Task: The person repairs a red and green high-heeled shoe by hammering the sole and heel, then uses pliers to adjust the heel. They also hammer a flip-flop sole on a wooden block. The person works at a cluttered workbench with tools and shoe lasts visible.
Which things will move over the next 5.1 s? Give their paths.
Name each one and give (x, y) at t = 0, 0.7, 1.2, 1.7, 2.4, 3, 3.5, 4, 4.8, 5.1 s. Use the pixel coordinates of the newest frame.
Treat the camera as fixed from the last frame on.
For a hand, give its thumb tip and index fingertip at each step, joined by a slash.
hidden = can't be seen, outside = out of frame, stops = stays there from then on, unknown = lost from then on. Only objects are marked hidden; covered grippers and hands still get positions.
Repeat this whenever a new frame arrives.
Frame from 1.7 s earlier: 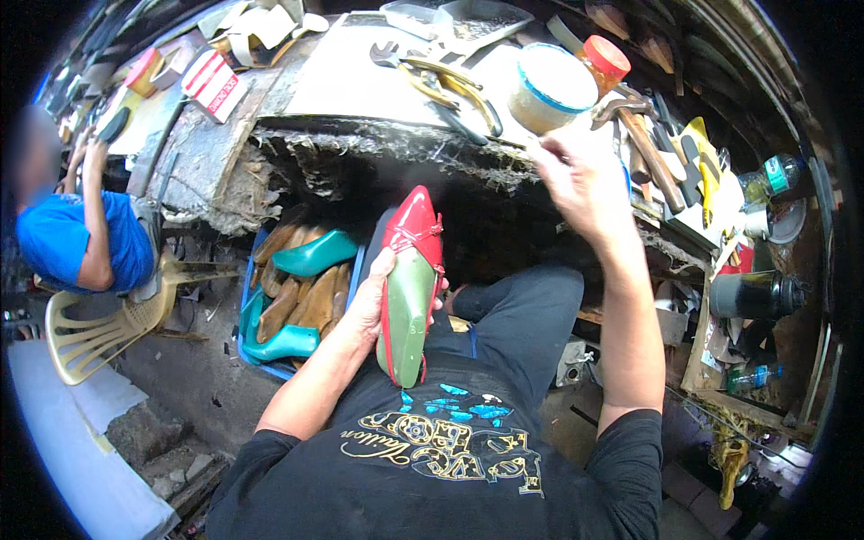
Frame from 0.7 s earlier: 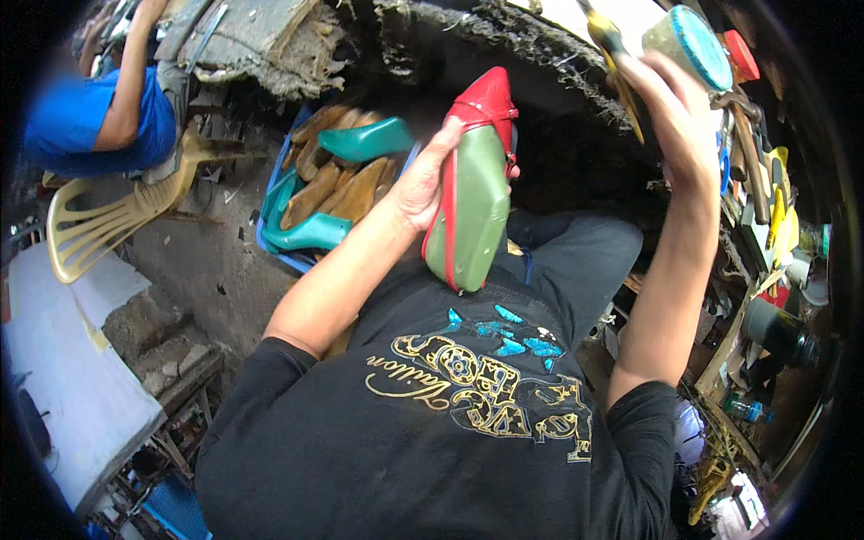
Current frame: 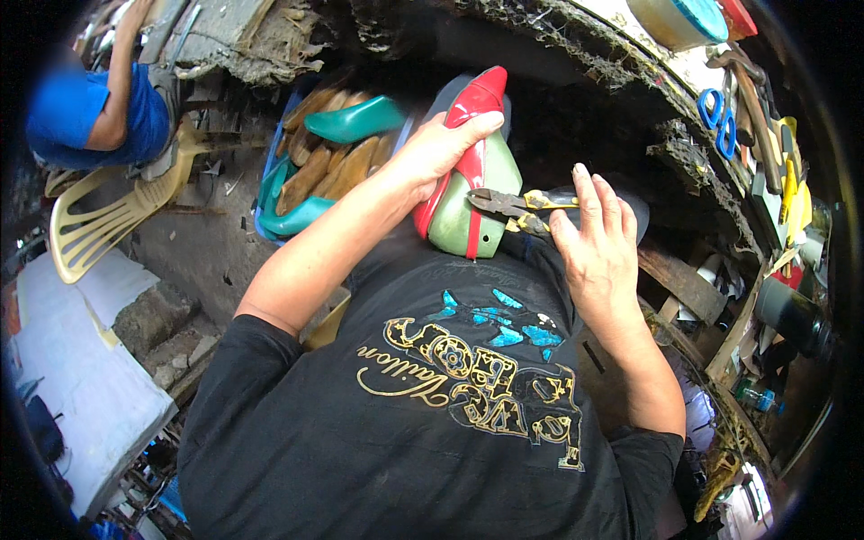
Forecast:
red high-heeled shoe on green last: (473, 165) (454, 146) (453, 152) (468, 142) (516, 175) (522, 207) (520, 201) (576, 186) (540, 180) (506, 193)
pliers with black and yellow handles: (529, 207) (552, 187) (514, 204) (598, 193) (676, 197) (642, 212) (587, 237) (787, 150) hidden hidden
cobbler's hammer with wooden handle: (753, 115) (753, 115) (753, 115) (753, 115) (753, 115) (753, 115) (753, 115) (753, 115) (783, 105) (676, 208)
left hand: (498, 116)/(495, 125) (412, 89)/(488, 111) (423, 101)/(499, 117) (429, 82)/(497, 101) (513, 112)/(562, 169) (532, 156)/(555, 190) (516, 154)/(541, 177) (553, 223)/(572, 152) (502, 197)/(474, 132) (482, 181)/(483, 130)
right hand: (564, 232)/(563, 211) (561, 237)/(555, 198) (533, 247)/(530, 202) (585, 242)/(588, 197) (650, 238)/(659, 215) (646, 265)/(652, 226) (592, 280)/(598, 251) (779, 165)/(788, 172) (780, 123)/(782, 122) (662, 187)/(650, 180)

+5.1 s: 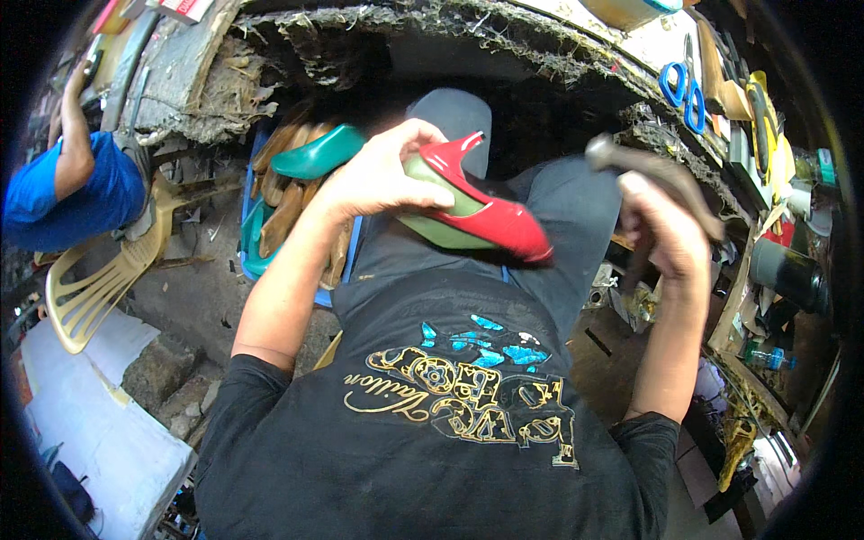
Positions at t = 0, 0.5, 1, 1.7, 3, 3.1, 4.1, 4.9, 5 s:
red high-heeled shoe on green last: (475, 209) (476, 213) (473, 210) (475, 215) (483, 231) (494, 228) (512, 209) (511, 196) (506, 195)
cobbler's hammer with wooden handle: (651, 196) (554, 196) (548, 188) (542, 181) (604, 270) (600, 281) (743, 167) (728, 113) (728, 113)
left hand: (449, 202)/(443, 149) (461, 155)/(460, 151) (465, 159)/(458, 151) (461, 153)/(458, 150) (504, 250)/(510, 216) (512, 248)/(515, 211) (536, 232)/(525, 172) (507, 213)/(510, 140) (508, 192)/(509, 141)
right hand: (633, 177)/(620, 171) (509, 188)/(530, 215) (505, 190)/(518, 215) (495, 188)/(499, 192) (579, 253)/(577, 240) (569, 269)/(574, 262) (723, 147)/(735, 139) (544, 180)/(558, 121) (525, 176)/(527, 133)

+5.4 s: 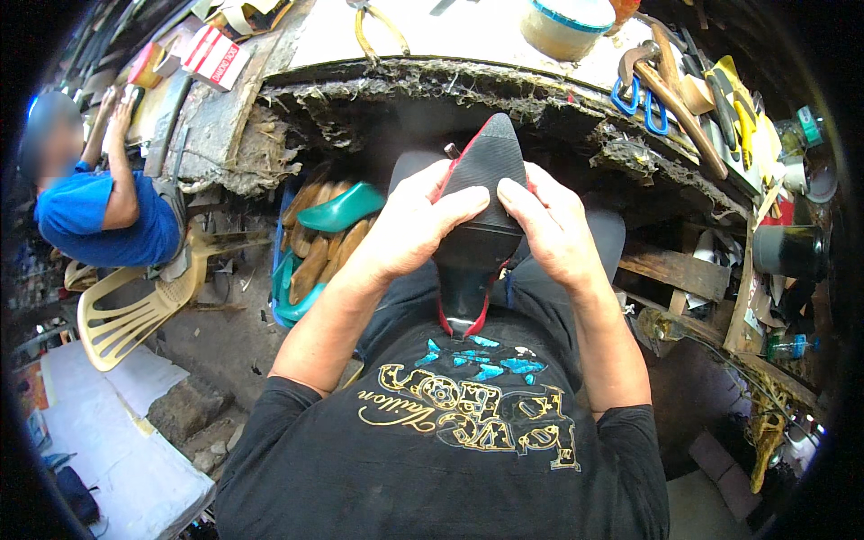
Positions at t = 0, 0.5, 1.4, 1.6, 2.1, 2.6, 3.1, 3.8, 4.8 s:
red high-heeled shoe on green last: (477, 223) (531, 245) (535, 262) (535, 263) (531, 265) (535, 263) (538, 251) (480, 220) (770, 109)
cobbler's hammer with wooden handle: (671, 105) (659, 77) (622, 256) (658, 242) (630, 256) (644, 251) (700, 216) (664, 86) hidden
left hand: (482, 196)/(487, 176) (563, 226)/(552, 220) (562, 259)/(556, 244) (559, 260)/(552, 243) (557, 261)/(551, 244) (553, 268)/(552, 241) (536, 274)/(553, 227) (473, 203)/(483, 185) (526, 218)/(537, 193)
right hand: (497, 192)/(490, 175) (660, 81)/(664, 69) (618, 248)/(631, 224) (625, 248)/(635, 223) (616, 253)/(624, 231) (621, 258)/(631, 237) (673, 221)/(688, 203) (662, 102)/(680, 85) (764, 243)/(726, 163)

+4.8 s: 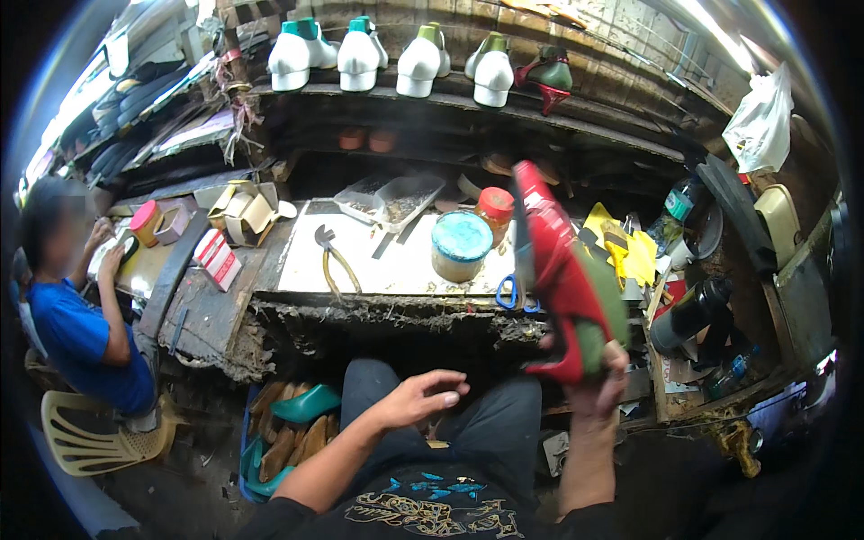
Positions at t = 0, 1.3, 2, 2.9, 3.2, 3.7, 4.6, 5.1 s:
red high-heeled shoe on green last: (570, 277) hidden (595, 85) stops
red high-heeled shoe on green last: (547, 77) (573, 93) (490, 345) (377, 399) (369, 408) (379, 394) (377, 392) (405, 397)
pliers with black and yellow handles: (584, 255) (584, 255) (584, 255) (584, 255) (584, 255) (556, 327) (445, 425) (501, 387)
left hand: (452, 397)/(459, 377) (411, 400)/(424, 394) (433, 312)/(461, 303) (331, 359)/(399, 359) (336, 365)/(388, 371) (338, 353)/(397, 355) (340, 348)/(393, 352) (365, 358)/(408, 358)
right hand: (614, 343)/(577, 310) (599, 79)/(591, 86) (525, 402)/(532, 354) (485, 389)/(491, 353) (590, 256)/(607, 257) (560, 355)/(550, 336) (474, 449)/(456, 422) (501, 424)/(495, 402)

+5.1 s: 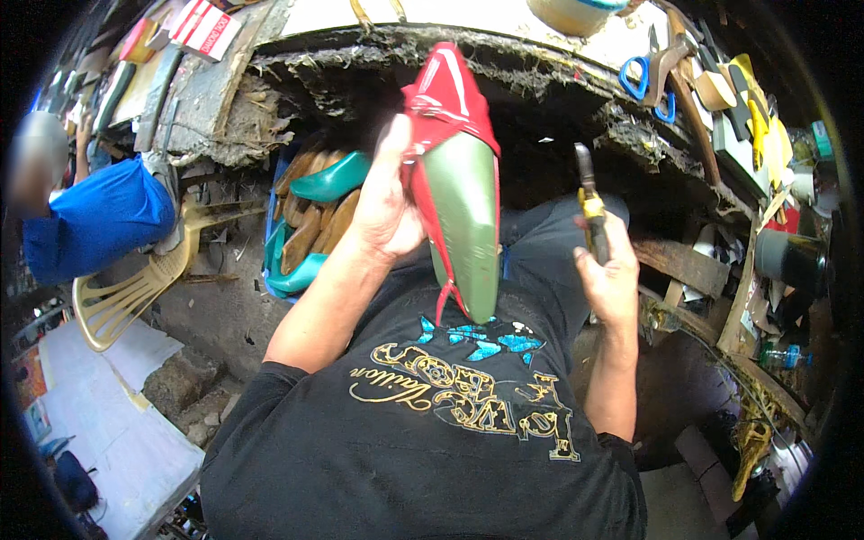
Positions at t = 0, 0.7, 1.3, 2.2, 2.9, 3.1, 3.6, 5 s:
red high-heeled shoe on green last: (455, 182) (507, 232) (507, 222) (793, 124) hidden hidden hidden hidden
pliers with black and yellow handles: (591, 205) (579, 274) (733, 90) hidden (748, 95) stops
left hand: (400, 116)/(470, 124) (526, 154)/(530, 177) (490, 128)/(532, 162) (501, 173)/(514, 167) (450, 183)/(466, 181) (473, 205)/(482, 202) (470, 199)/(480, 196) unknown
right hand: (574, 255)/(577, 222) (596, 305)/(593, 287) (718, 95)/(739, 90) unknown

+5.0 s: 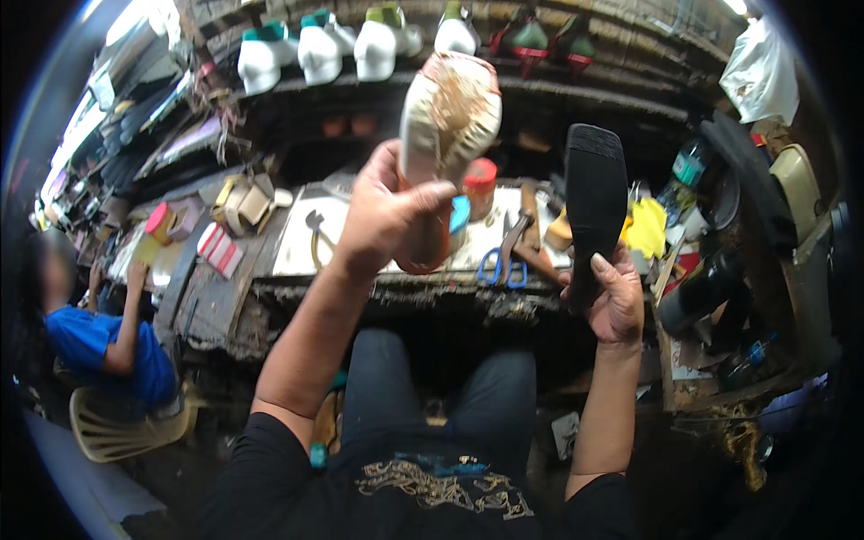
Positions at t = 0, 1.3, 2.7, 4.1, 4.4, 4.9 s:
white and orange lasted shoe: (443, 151) (403, 362) (481, 329) (473, 331) (473, 331) (495, 343)
black shoe sole: (594, 209) hidden (500, 372) (497, 369) (495, 370) (486, 379)
left hand: (450, 183)/(435, 146) (402, 349)/(401, 344) (471, 330)/(484, 315) (488, 340)/(492, 326) (485, 340)/(490, 326) (483, 339)/(485, 331)
right hand: (596, 259)/(594, 229) outside (511, 390)/(511, 380) (511, 390)/(509, 381) (509, 392)/(507, 382) (499, 396)/(499, 388)

